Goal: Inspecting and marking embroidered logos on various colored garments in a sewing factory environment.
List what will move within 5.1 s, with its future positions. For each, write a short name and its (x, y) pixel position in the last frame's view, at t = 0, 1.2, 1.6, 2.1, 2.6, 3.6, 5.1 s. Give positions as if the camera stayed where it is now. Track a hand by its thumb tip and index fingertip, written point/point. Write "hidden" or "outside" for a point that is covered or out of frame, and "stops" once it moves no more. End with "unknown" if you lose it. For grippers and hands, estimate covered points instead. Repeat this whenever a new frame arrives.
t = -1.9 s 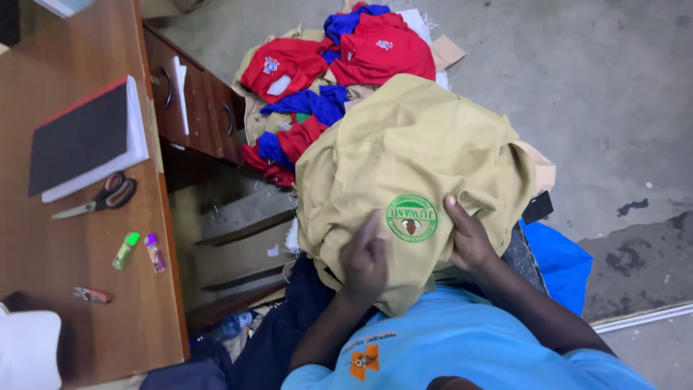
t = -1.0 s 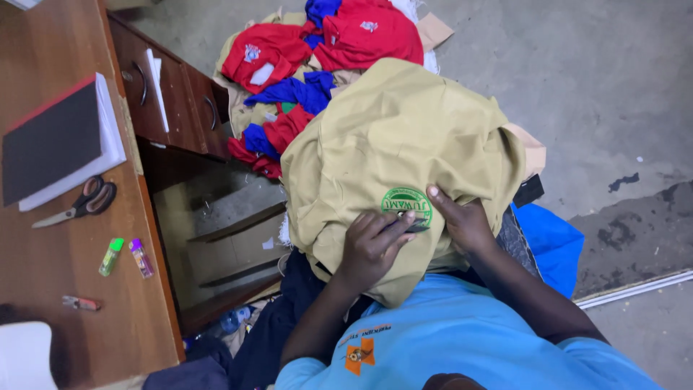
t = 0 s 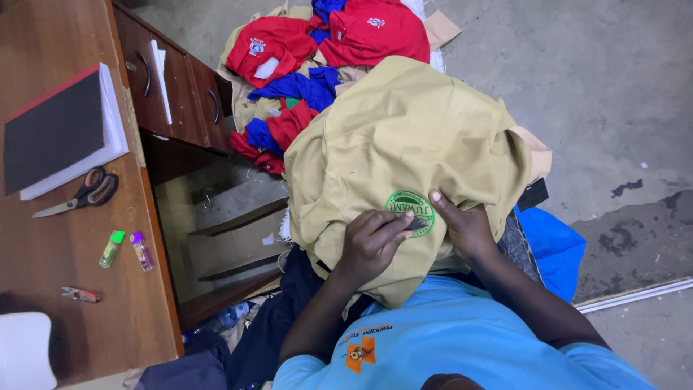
purple thread snips: (407, 226) (410, 222) (408, 244) (412, 243) (411, 240) (414, 238) (360, 235)
left hand: (413, 231)/(414, 217) (415, 225)/(417, 214) (416, 244)/(412, 223) (419, 245)/(417, 224) (417, 243)/(416, 220) (419, 241)/(416, 223) (373, 231)/(361, 203)
right hand: (432, 191)/(438, 173) (426, 194)/(430, 176) (430, 193)/(435, 178) (427, 195)/(436, 178) (425, 196)/(433, 181) (427, 195)/(435, 180) (421, 226)/(418, 203)

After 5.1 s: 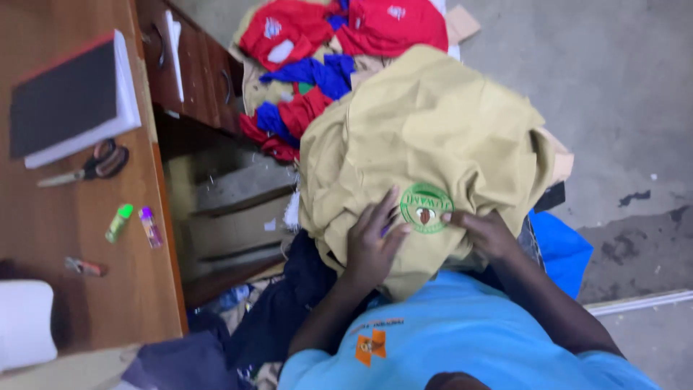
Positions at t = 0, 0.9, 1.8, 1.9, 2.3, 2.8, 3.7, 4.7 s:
khaki embroidered shirt: (422, 163) (420, 165) (397, 166) (394, 177) (408, 169) (418, 172) (408, 175) (404, 178)
purple thread snips: (388, 225) (403, 233) (368, 236) (339, 242) (232, 263) (119, 285) stops
green lighter: (119, 222) (119, 222) (119, 222) (119, 222) (119, 222) (82, 197) (374, 234) (107, 245)
left hand: (397, 224)/(387, 194) (403, 241)/(404, 219) (367, 229)/(361, 211) (291, 214)/(278, 203) (122, 256)/(124, 256) (95, 203)/(95, 197) (373, 220)/(384, 247) (106, 238)/(123, 221)
right hand: (441, 224)/(440, 201) (437, 225)/(437, 200) (490, 224)/(473, 201) (472, 227)/(459, 195) (464, 222)/(449, 210) (453, 228)/(443, 215) (438, 239)/(435, 205) (438, 232)/(433, 223)

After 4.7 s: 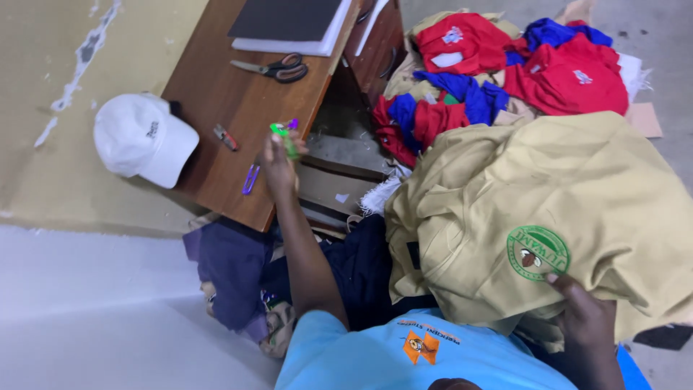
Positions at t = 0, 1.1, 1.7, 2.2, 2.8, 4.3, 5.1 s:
purple lighter: (291, 129) (464, 242) (504, 257) (511, 255) (518, 256) hidden (530, 263)
left hand: (275, 135)/(288, 130) (460, 240)/(466, 241) (501, 240)/(492, 269) (503, 238)/(493, 265) (511, 242)/(488, 267) (506, 231)/(482, 251) (522, 260)/(493, 276)
right hand: (549, 289)/(549, 278) (535, 284)/(550, 262) (539, 291)/(549, 268) (545, 288)/(552, 267) (556, 281)/(556, 260) (587, 281)/(576, 263) (600, 271)/(579, 249)

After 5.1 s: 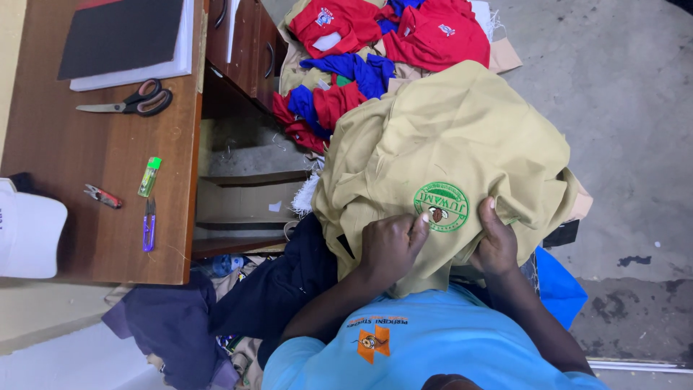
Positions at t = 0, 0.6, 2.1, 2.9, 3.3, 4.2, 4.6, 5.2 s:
khaki embroidered shirt: (446, 171) (443, 176) (438, 173) (453, 198) (448, 184) (456, 186) (447, 187) (449, 185)
purple lighter: (424, 220) (198, 175) (173, 192) stops
left hand: (425, 216)/(409, 238) (199, 174)/(199, 168) (345, 143)/(350, 146) (429, 188)/(412, 146) (348, 215)/(362, 181) (436, 139)/(445, 130) (465, 256)/(471, 238) (440, 243)/(454, 210)
right hand: (492, 199)/(473, 186) (463, 266)/(457, 230) (530, 134)/(530, 153) (605, 179)/(544, 158) (526, 211)/(518, 215) (453, 204)/(450, 225) (430, 168)/(437, 146) (456, 133)/(457, 122)

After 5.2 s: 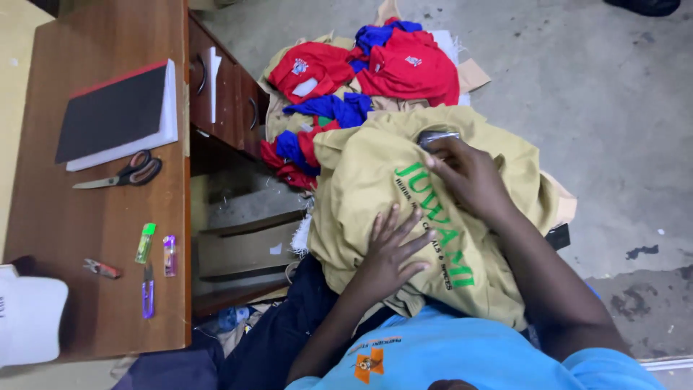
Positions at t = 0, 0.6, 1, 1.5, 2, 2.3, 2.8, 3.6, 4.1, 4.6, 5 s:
khaki embroidered shirt: (428, 211) (425, 207) (415, 214) (403, 218) (429, 212) (428, 212) (429, 208) stops
purple thread snips: (147, 292) (147, 292) (147, 292) (200, 274) (246, 258) (402, 231) (400, 232) (398, 225) (401, 226) (407, 249) (422, 245)
left hand: (429, 267)/(437, 234) (415, 238)/(397, 208) (409, 234)/(390, 189) (136, 262)/(143, 267) (235, 264)/(238, 252) (407, 237)/(401, 214) (403, 236)/(399, 219) (399, 228)/(394, 213) (402, 226)/(400, 214) (413, 247)/(409, 230) (422, 248)/(420, 231)
right hand: (424, 163)/(424, 153) (401, 194)/(401, 201) (408, 202)/(395, 193) (424, 212)/(412, 197) (428, 209)/(417, 195) (431, 210)/(419, 200) (435, 209)/(420, 200) (438, 209)/(423, 200) (435, 210)/(421, 199) (446, 223)/(432, 216) (445, 222)/(432, 216)

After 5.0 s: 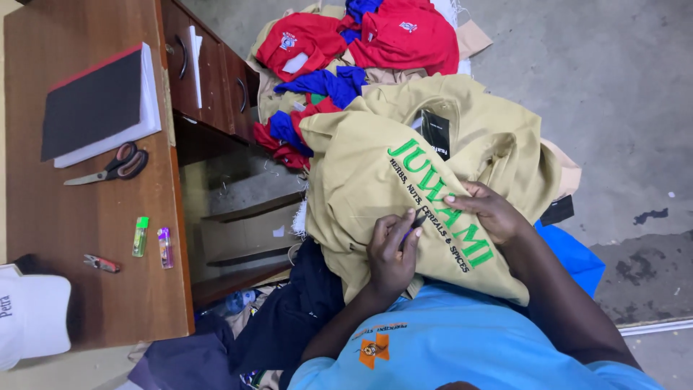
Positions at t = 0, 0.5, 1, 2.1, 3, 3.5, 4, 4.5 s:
purple thread snips: (414, 225) (414, 221) (410, 216) (422, 221) (425, 221) (420, 214) (415, 208) (420, 184)
left hand: (416, 228)/(413, 211) (418, 224)/(414, 208) (410, 221)/(408, 207) (423, 227)/(421, 209) (426, 224)/(425, 208) (417, 219)/(417, 204) (416, 214)/(413, 196) (419, 196)/(417, 179)
right hand: (440, 200)/(426, 194) (439, 201)/(428, 198) (440, 203)/(426, 198) (443, 186)/(449, 200) (442, 186)/(449, 199) (439, 194)/(449, 202) (441, 202)/(453, 204) (451, 203)/(456, 200)

